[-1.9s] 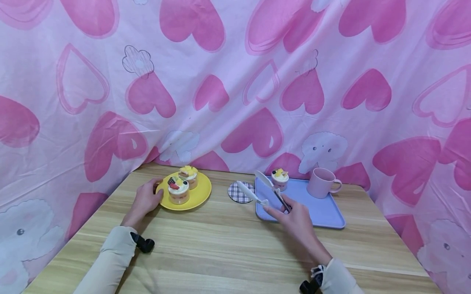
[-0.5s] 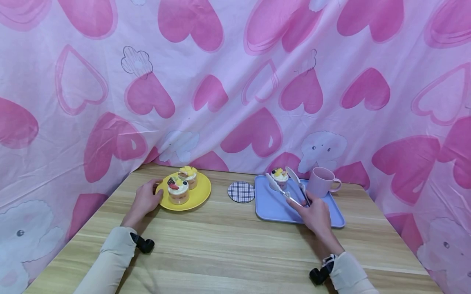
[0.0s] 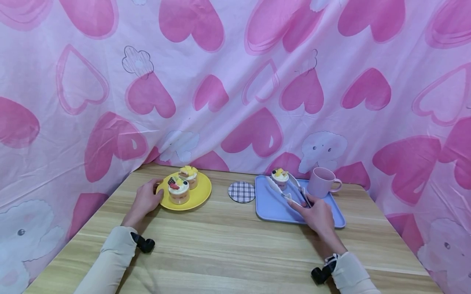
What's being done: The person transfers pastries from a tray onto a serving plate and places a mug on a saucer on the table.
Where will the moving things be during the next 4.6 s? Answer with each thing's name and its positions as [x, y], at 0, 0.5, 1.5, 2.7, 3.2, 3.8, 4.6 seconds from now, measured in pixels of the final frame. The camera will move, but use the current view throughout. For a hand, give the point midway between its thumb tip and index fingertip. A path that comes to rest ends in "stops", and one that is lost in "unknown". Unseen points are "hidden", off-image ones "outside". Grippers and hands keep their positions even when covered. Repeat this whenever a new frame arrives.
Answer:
white-tipped metal tongs: [300, 200] [300, 201] [301, 202] [288, 200] [280, 202] [272, 204] [261, 207]
fruit-topped cream cupcake: [280, 179] [280, 179] [280, 178] [266, 178] [257, 180] [249, 182] [238, 185]
right hand: [297, 204] [297, 205] [301, 201] [289, 199] [282, 202] [273, 204] [263, 207]

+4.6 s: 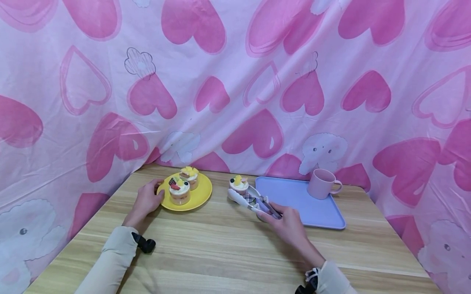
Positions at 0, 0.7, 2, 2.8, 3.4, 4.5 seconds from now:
white-tipped metal tongs: [261, 208] [253, 209] [243, 205] [234, 204] [229, 201] [225, 204]
fruit-topped cream cupcake: [238, 185] [230, 186] [220, 183] [212, 184] [205, 183] [198, 184]
right hand: [263, 207] [255, 208] [244, 205] [234, 206] [225, 206] [226, 206]

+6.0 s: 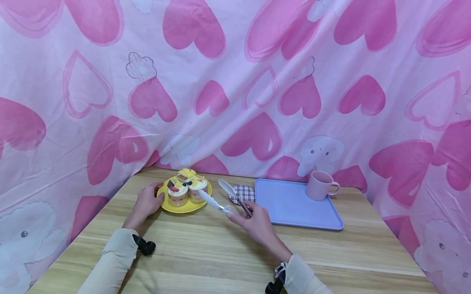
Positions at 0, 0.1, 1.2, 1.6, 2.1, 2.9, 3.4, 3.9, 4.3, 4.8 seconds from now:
white-tipped metal tongs: [235, 208] [235, 208] [248, 213] [266, 215] [284, 218] [293, 221] [295, 223] [295, 230] [297, 232] [297, 236]
right hand: [234, 210] [234, 210] [246, 221] [263, 218] [281, 219] [293, 219] [296, 222] [297, 230] [298, 231] [301, 234]

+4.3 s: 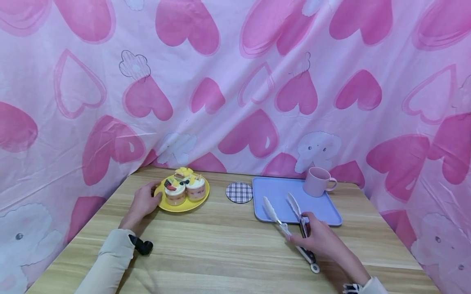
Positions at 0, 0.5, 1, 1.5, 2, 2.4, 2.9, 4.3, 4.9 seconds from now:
left hand: [159, 189] [156, 186] [164, 170] [204, 178] [221, 189] [230, 197] [231, 194] [234, 203] unknown
right hand: [296, 228] [299, 231] [316, 202] [323, 192] [330, 181] [330, 179] [328, 180] [325, 186] [326, 187]

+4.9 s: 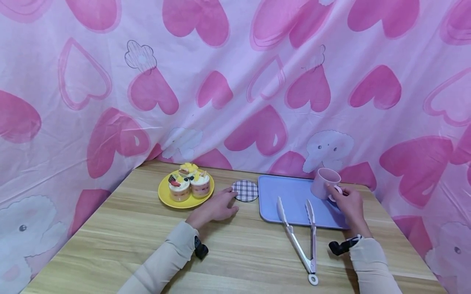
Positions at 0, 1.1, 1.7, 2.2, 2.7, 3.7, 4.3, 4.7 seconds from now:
pink mug: [325, 184] [323, 185] [317, 185] [314, 184] [310, 180] [288, 177] [276, 178] [264, 179]
right hand: [335, 188] [340, 185] [336, 182] [332, 182] [328, 177] [305, 173] [291, 173] [280, 172]

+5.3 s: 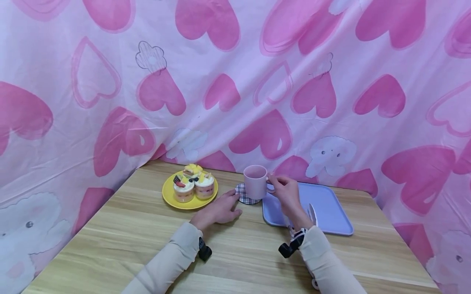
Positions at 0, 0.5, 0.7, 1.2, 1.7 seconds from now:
right hand: [270, 176] [262, 175] [260, 175] [263, 178] [265, 181]

